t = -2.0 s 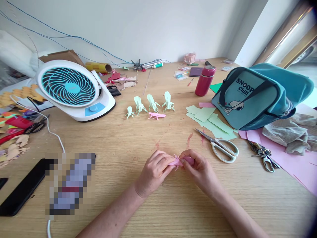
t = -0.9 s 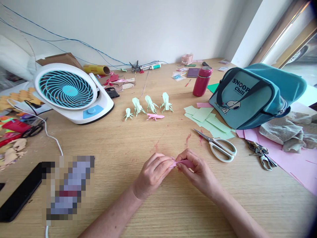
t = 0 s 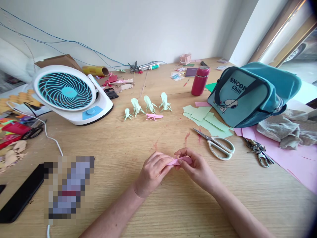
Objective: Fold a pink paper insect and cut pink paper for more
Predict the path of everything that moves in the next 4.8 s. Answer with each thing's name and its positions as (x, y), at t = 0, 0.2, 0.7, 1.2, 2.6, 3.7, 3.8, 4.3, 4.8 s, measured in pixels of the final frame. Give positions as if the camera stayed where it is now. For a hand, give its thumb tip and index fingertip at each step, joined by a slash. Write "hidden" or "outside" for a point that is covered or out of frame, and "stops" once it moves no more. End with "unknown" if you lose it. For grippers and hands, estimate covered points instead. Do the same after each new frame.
pink paper insect: (179, 161) (179, 161) (172, 154) (171, 154) (170, 158) (169, 161) (169, 161) (171, 157) (171, 158)
left hand: (172, 165)/(177, 163) (171, 165)/(177, 162) (167, 159)/(169, 157) (163, 155)/(163, 163) (167, 159)/(165, 157) (170, 164)/(170, 164) (170, 164)/(170, 164) (169, 160)/(167, 160) (160, 154)/(160, 160)
right hand: (177, 160)/(176, 159) (176, 160)/(178, 159) (182, 152)/(180, 149) (185, 153)/(183, 147) (180, 157)/(176, 154) (175, 162)/(167, 159) (175, 162)/(167, 159) (185, 152)/(179, 143) (183, 154)/(177, 152)

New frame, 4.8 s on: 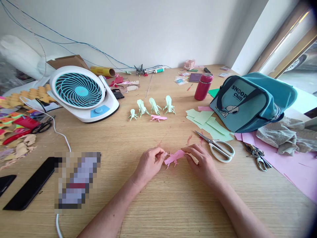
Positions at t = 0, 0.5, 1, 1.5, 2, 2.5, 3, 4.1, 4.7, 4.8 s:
pink paper insect: (175, 157) (175, 156) (176, 156) (176, 157) (176, 157) (176, 158) (175, 158) (171, 158) (169, 160) (168, 160)
left hand: (165, 152)/(164, 159) (174, 160)/(173, 155) (177, 161)/(179, 156) (177, 160)/(179, 156) (176, 159)/(179, 156) (176, 159)/(179, 158) (177, 159)/(179, 159) (169, 166)/(170, 155) (164, 162)/(165, 162) (164, 162)/(166, 162)
right hand: (187, 154)/(181, 152) (187, 154)/(181, 149) (183, 155)/(180, 152) (183, 155)/(181, 151) (183, 156)/(181, 156) (184, 157)/(180, 157) (184, 157)/(181, 159) (179, 158)/(174, 155) (176, 160)/(169, 157) (176, 160)/(168, 156)

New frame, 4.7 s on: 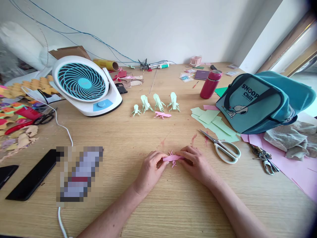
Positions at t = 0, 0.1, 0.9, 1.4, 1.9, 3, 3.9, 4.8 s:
left hand: (167, 160)/(169, 160) (168, 161)/(170, 160) (170, 163)/(175, 159) (170, 164)/(174, 161) (171, 164)/(176, 161) (158, 159)/(163, 158) (168, 163)/(173, 163) (172, 164)/(173, 165)
right hand: (180, 159)/(173, 155) (180, 159)/(172, 154) (178, 161)/(170, 158) (178, 162)/(170, 156) (178, 162)/(171, 160) (209, 179)/(202, 170) (190, 164)/(186, 151) (178, 163)/(171, 159)

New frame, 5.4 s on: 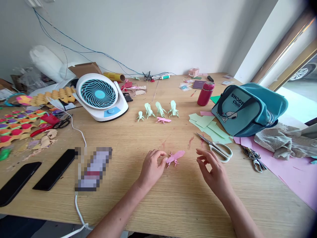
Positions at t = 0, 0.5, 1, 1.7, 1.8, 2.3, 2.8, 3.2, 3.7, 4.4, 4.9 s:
pink paper insect: (175, 157) (175, 149) (174, 117) (178, 121) (179, 123) (175, 127) stops
left hand: (164, 158)/(166, 157) (170, 154)/(171, 154) (174, 122)/(171, 116) (176, 125)/(175, 122) (175, 126)/(175, 122) (169, 127)/(172, 123) (168, 125)/(172, 121) (155, 141)/(160, 138) (155, 143)/(159, 141) (154, 143)/(158, 141) (153, 141)/(156, 141)
right hand: (200, 160)/(196, 152) (199, 167)/(194, 162) (197, 168)/(190, 162) (195, 167)/(188, 162) (194, 167)/(187, 163) (193, 167)/(187, 164) (193, 168)/(186, 163) (191, 168)/(185, 163) (184, 147)/(182, 146) (175, 137)/(173, 138) (175, 127)/(178, 120)

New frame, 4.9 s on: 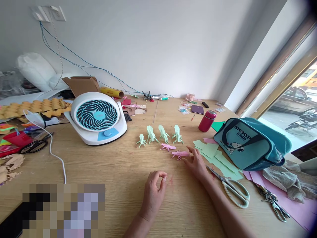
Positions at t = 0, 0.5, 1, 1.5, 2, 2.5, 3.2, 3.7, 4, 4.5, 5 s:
pink paper insect: (182, 154) (181, 154) (181, 154) (178, 153) (181, 150) (186, 146) (181, 147) (177, 148) (177, 147) (174, 147) (178, 146)
left hand: (162, 178)/(166, 178) (162, 178)/(166, 178) (159, 151)/(162, 147) (157, 158)/(158, 154) (157, 158)/(159, 156) (157, 158)/(159, 155) (157, 158)/(159, 156) (157, 158)/(159, 155) (156, 158)/(158, 155) (157, 155)/(159, 152) (157, 155)/(160, 152)
right hand: (184, 158)/(186, 148) (185, 157)/(188, 148) (184, 157)/(186, 147) (177, 156)/(176, 150) (180, 151)/(179, 149) (191, 144)/(188, 140) (181, 147)/(180, 147) (177, 148)/(174, 147) (174, 148)/(173, 145) (171, 147)/(171, 144) (176, 147)/(175, 145)

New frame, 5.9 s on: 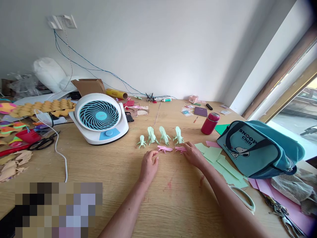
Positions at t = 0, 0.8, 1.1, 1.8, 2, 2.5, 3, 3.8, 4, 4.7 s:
left hand: (156, 158)/(158, 154) (155, 158)/(158, 154) (155, 158)/(157, 154) (155, 158)/(158, 154) (155, 157)/(157, 154) (158, 160)/(161, 156) (186, 215)/(192, 215) (183, 209)/(185, 207) stops
right hand: (184, 151)/(179, 145) (187, 148)/(181, 147) (188, 148)/(182, 146) (187, 149)/(181, 145) (191, 152)/(186, 146) (210, 208)/(200, 202) (215, 212)/(207, 212) (249, 194)/(244, 190) (266, 183)/(263, 179) (260, 187)/(255, 183)

